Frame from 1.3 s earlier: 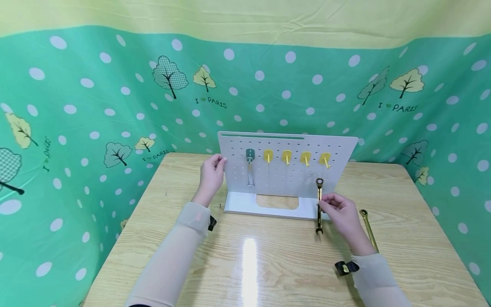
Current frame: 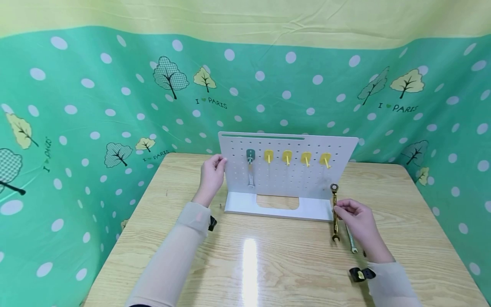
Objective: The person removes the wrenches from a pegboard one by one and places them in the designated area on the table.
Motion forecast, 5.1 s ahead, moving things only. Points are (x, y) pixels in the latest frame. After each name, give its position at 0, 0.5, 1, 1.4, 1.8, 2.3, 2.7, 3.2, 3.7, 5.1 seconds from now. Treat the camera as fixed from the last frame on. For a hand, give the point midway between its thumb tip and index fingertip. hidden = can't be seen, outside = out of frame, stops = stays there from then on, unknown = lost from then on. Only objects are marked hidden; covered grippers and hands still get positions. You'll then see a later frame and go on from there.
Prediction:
large gold ratchet wrench: (335, 213) (342, 216) (348, 218) (357, 221) (359, 224) (363, 226) (367, 228) (373, 231) (380, 234) (384, 239)
right hand: (335, 207) (342, 209) (348, 211) (356, 214) (359, 215) (363, 218) (367, 220) (373, 224) (379, 227) (383, 231)

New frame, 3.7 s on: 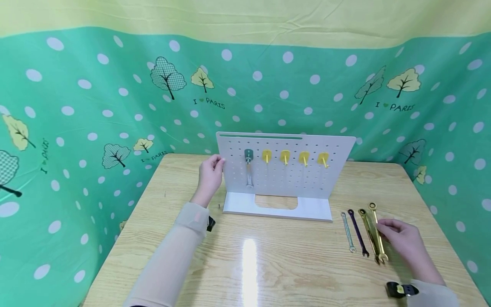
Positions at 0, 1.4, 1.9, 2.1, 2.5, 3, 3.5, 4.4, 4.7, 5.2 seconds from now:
right hand: (377, 225) (381, 230) (382, 231) (382, 232) (382, 233) (383, 234) (383, 233) (349, 219) (338, 216) (319, 210)

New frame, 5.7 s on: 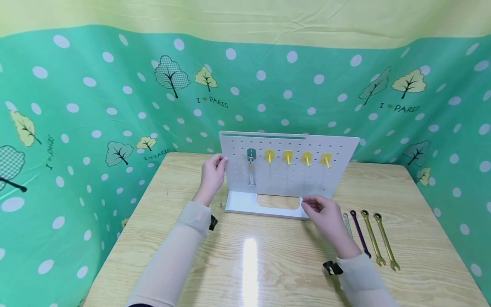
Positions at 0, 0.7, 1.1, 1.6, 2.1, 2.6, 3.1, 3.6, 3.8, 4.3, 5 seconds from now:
right hand: (301, 203) (286, 197) (279, 194) (274, 192) (270, 191) (267, 189) (261, 184) (254, 179) (252, 177) (251, 174) (247, 172)

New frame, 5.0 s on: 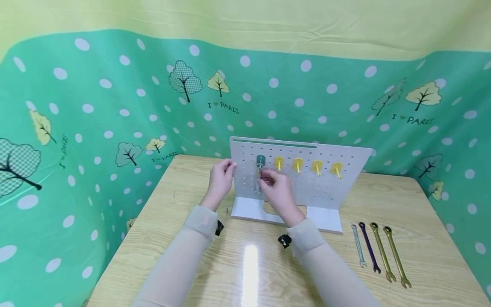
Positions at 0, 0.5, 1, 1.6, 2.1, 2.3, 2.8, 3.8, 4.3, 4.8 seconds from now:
silver combination wrench: (260, 179) (259, 181) (259, 185) (259, 189) (259, 194) (259, 194) (258, 193) (263, 199) (271, 201) (280, 203)
right hand: (256, 178) (255, 179) (255, 182) (256, 186) (256, 189) (256, 189) (255, 188) (259, 195) (268, 197) (277, 199)

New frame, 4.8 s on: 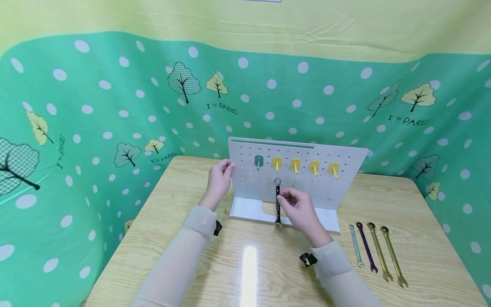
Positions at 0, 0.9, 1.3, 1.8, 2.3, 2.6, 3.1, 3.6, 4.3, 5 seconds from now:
silver combination wrench: (278, 203) (289, 204) (294, 206) (302, 209) (312, 213) (318, 217) (326, 215) (334, 220) (349, 226) (361, 230)
right hand: (275, 198) (287, 199) (292, 201) (301, 203) (312, 207) (318, 210) (327, 209) (336, 213) (350, 219) (362, 222)

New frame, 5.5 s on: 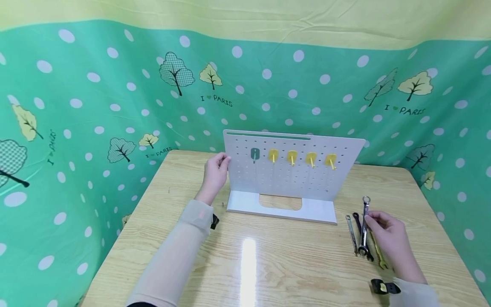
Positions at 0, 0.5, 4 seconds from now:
silver combination wrench: (364, 225) (374, 230) (406, 251)
right hand: (366, 218) (375, 222) (402, 244)

